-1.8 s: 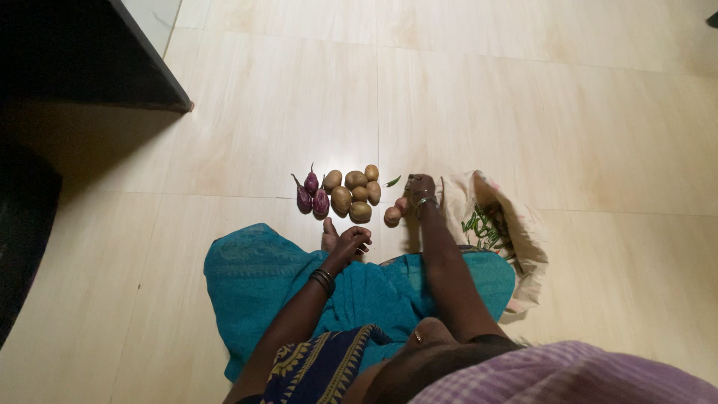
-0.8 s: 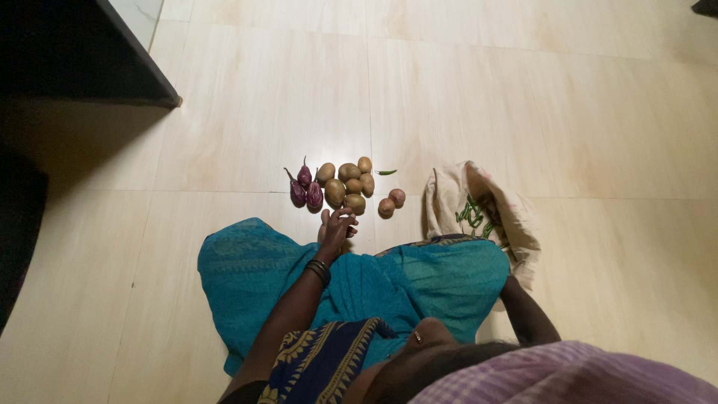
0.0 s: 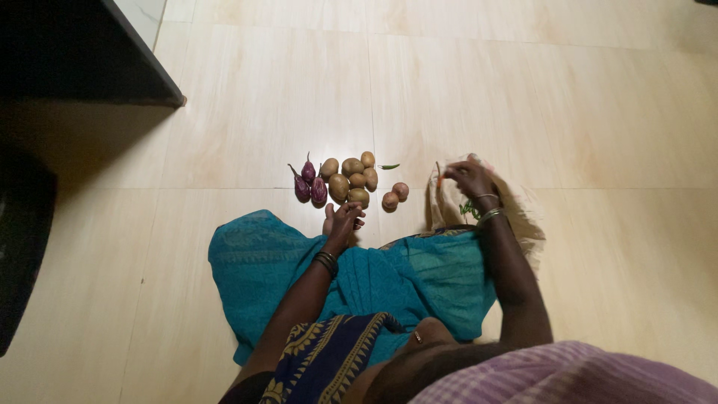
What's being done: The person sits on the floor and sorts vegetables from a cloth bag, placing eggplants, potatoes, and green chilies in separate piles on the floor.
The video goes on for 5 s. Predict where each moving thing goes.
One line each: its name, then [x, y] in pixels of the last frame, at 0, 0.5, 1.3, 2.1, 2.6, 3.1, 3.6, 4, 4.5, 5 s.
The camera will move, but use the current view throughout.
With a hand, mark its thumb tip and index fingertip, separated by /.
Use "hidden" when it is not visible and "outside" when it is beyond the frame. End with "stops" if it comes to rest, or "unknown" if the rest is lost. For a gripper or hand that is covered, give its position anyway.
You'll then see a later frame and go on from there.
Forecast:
orange-red chili: [439, 178] [373, 204] [367, 200] [365, 197] [362, 195] [370, 202] [365, 196] [369, 203] [365, 197] [364, 196]
right hand: [447, 169]/[447, 170] [381, 194]/[379, 194] [381, 199]/[380, 189] [375, 206]/[366, 199] [374, 207]/[364, 199] [383, 203]/[374, 192] [375, 209]/[364, 200] [376, 208]/[369, 196] [373, 211]/[364, 202] [373, 212]/[363, 202]

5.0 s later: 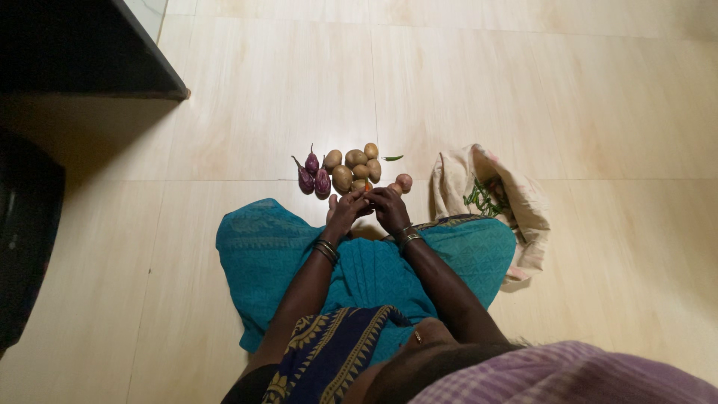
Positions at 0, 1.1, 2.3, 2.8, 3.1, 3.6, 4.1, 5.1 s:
orange-red chili: [367, 190] [366, 190] [374, 199] [379, 203] [367, 200] [371, 197] [367, 191] [401, 163]
left hand: [366, 200]/[371, 189] [368, 200]/[369, 188] [376, 210]/[374, 203] [372, 204]/[375, 199] [363, 198]/[364, 195] [362, 194]/[365, 195] [355, 190]/[355, 188] [355, 382]/[343, 379]
right hand: [376, 205]/[366, 196] [378, 203]/[366, 195] [385, 196]/[377, 186] [387, 191]/[381, 185] [371, 203]/[368, 193] [376, 196]/[381, 196] [380, 195]/[380, 194] [406, 151]/[411, 159]

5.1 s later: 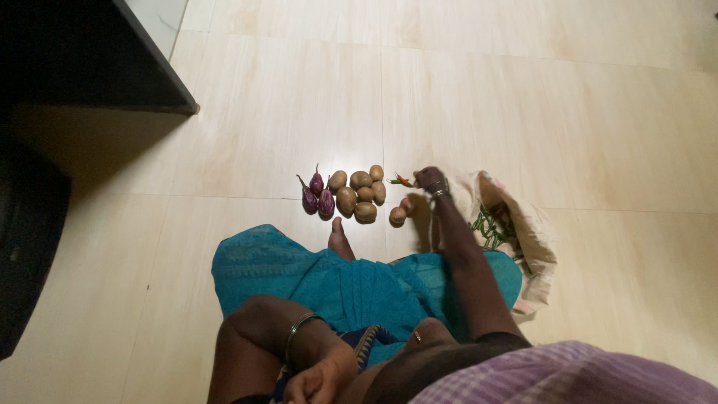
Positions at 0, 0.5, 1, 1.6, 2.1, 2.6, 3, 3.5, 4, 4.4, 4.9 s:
green chili: hidden hidden hidden hidden hidden [423, 194] [381, 218] [377, 222] [379, 215] [380, 213] [378, 219]
left hand: [350, 400]/[338, 397] outside outside outside [383, 237]/[384, 230] [383, 225]/[387, 223] [374, 213]/[376, 208] [379, 224]/[377, 219] stops
right hand: [409, 168]/[414, 176] [473, 201]/[488, 209] [479, 241]/[493, 246] [483, 256]/[495, 257] [489, 257]/[499, 254] [430, 201]/[429, 200] [389, 222]/[388, 225] [394, 216]/[394, 204] [383, 222]/[381, 215] [394, 212]/[396, 206] [381, 222]/[379, 215]

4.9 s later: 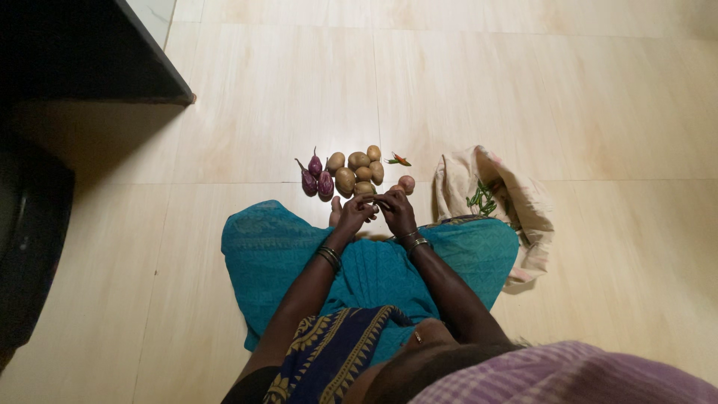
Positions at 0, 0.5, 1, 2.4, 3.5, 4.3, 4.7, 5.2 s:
left hand: [375, 208]/[375, 197] [372, 206]/[374, 198] [372, 208]/[373, 193] [362, 200]/[363, 200] [370, 209]/[371, 202] [374, 214]/[380, 209] [376, 213]/[379, 204] [370, 209]/[373, 199]

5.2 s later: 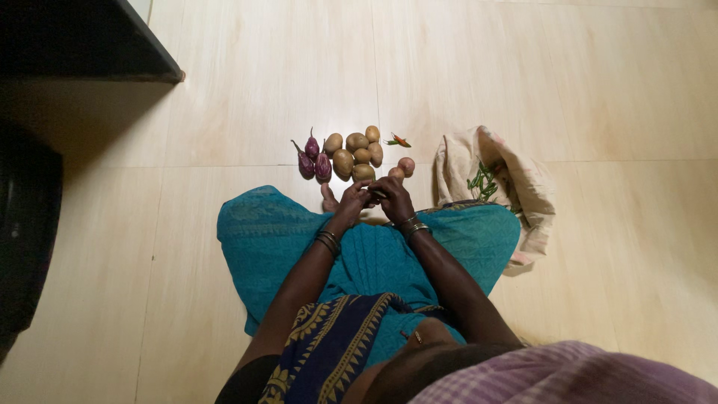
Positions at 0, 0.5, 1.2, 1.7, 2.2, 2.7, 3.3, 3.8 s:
left hand: [371, 191]/[374, 181] [377, 194]/[383, 191] [360, 180]/[360, 175] [375, 196]/[377, 188] [373, 192]/[374, 183] [370, 190]/[372, 186] [369, 187]/[371, 188] [374, 192]/[376, 191]
right hand: [378, 194]/[373, 186] [396, 177]/[392, 168] [377, 189]/[374, 184] [397, 171]/[397, 166] [381, 185]/[378, 177] [381, 184]/[378, 178] [378, 188]/[384, 186] [390, 175]/[393, 175]

